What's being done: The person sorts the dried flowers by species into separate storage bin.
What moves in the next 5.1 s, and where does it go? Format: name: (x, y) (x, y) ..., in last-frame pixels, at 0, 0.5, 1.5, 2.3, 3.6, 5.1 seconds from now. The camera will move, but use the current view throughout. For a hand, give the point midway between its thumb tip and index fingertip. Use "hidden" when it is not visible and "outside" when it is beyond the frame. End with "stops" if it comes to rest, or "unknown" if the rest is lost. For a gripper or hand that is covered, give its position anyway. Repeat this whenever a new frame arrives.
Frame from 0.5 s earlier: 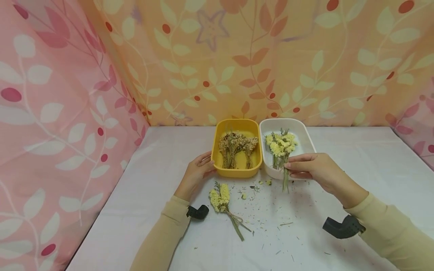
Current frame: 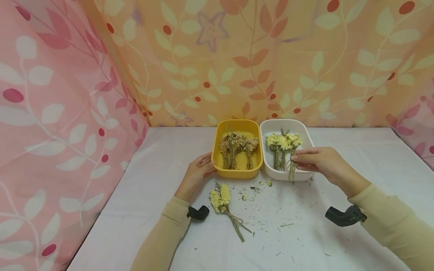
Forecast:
yellow dried flower bunch: (292, 151) (295, 145) (286, 146) (284, 147) (294, 156) (294, 156)
right hand: (293, 157) (296, 149) (286, 149) (283, 152) (261, 177) (238, 209)

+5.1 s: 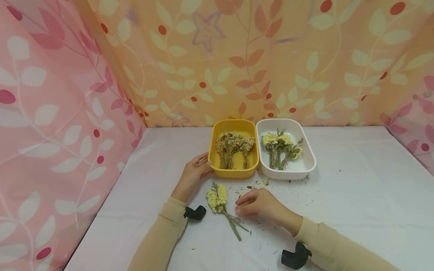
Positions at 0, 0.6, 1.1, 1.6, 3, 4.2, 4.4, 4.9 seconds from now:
yellow dried flower bunch tied with twine: (222, 209) (222, 209) (222, 208) (222, 209) (247, 203) (269, 166) (274, 158) (278, 148)
right hand: (235, 209) (230, 213) (227, 216) (227, 217) (252, 212) (272, 176) (275, 168) (277, 153)

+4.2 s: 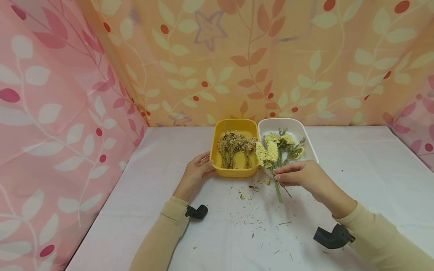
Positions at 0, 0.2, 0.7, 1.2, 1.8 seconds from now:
yellow dried flower bunch tied with twine: (271, 166) (275, 157) (280, 148) stops
right hand: (274, 175) (277, 168) (279, 153) (281, 147) (282, 150)

